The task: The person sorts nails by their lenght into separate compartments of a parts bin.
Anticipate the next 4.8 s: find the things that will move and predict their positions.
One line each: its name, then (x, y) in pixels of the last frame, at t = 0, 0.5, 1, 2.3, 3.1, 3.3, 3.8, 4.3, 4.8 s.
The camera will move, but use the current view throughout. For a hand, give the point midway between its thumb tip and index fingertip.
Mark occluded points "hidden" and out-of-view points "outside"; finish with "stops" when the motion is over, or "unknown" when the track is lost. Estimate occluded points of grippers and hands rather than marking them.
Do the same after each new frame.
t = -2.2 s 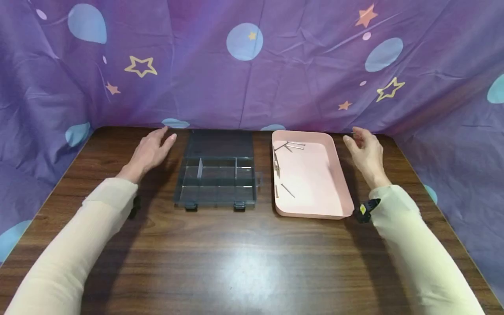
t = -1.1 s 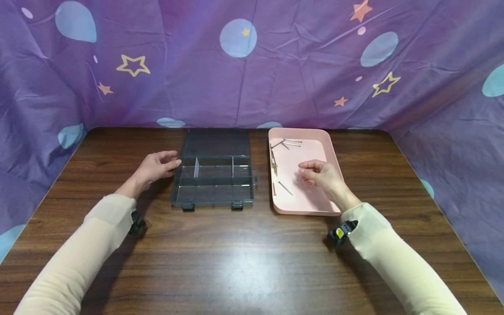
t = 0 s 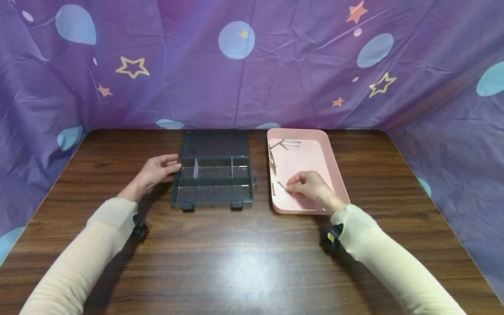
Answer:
silver nail: (283, 187) (283, 186) (282, 185) (284, 181) (283, 170) (275, 163) (241, 155) (226, 157) (219, 172)
right hand: (294, 186) (294, 189) (294, 190) (295, 188) (292, 179) (284, 172) (251, 164) (236, 165) (234, 165)

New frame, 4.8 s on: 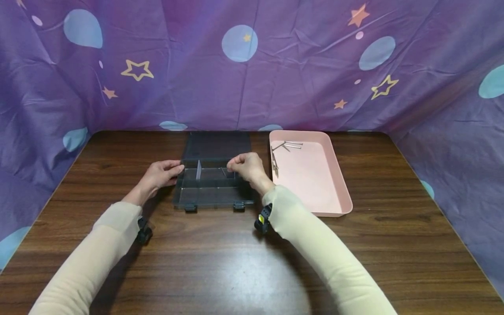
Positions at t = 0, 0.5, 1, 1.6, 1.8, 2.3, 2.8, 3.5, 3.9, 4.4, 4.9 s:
right hand: (237, 166) (241, 163) (261, 155) (289, 149) (292, 150) (290, 154) (286, 158) (284, 162) (284, 163) (286, 164) (288, 164)

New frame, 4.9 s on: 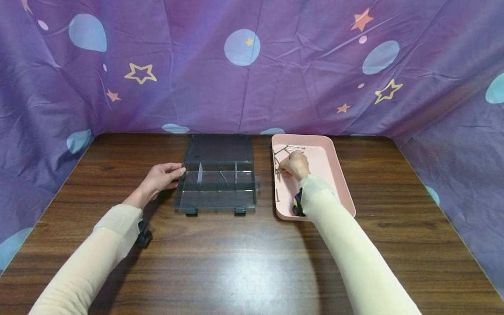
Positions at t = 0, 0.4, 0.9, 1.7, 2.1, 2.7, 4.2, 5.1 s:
silver nail: (278, 162) (278, 161) (279, 161) (284, 153) (277, 148) (248, 150) (229, 178) (229, 178)
right hand: (290, 167) (291, 168) (289, 167) (291, 158) (285, 153) (257, 157) (240, 166) (284, 143)

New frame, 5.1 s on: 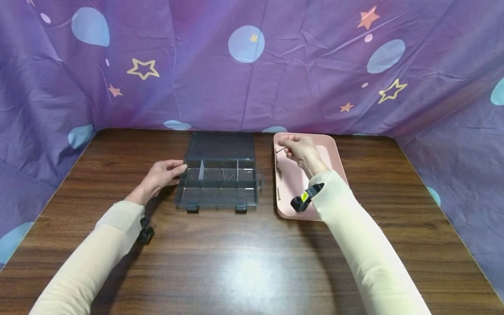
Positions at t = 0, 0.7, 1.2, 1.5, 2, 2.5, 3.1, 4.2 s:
right hand: (286, 141) (290, 150) (287, 157) (285, 158) (285, 160) (285, 162) (286, 163) (289, 159)

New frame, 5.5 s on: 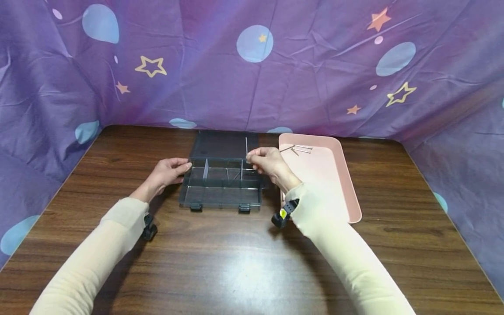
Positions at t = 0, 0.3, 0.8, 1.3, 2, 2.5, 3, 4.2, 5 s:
silver nail: (247, 146) (239, 154) (222, 176) stops
right hand: (256, 159) (248, 164) (244, 168) (252, 162) (303, 141) (317, 140) (322, 144) (318, 149) (317, 150)

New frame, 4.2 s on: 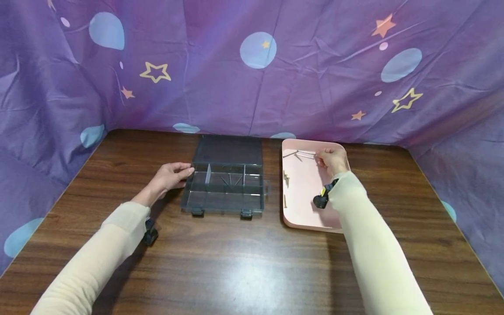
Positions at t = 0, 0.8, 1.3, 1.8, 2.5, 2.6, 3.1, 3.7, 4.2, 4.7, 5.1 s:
long silver nail: (306, 151) (306, 151) (306, 152) (306, 152) (306, 152) (306, 153) (307, 152) (309, 148) (304, 145) (280, 145) (246, 157)
right hand: (322, 154) (321, 155) (319, 156) (320, 156) (320, 157) (320, 157) (320, 157) (323, 156) (318, 152) (297, 154) (263, 164)

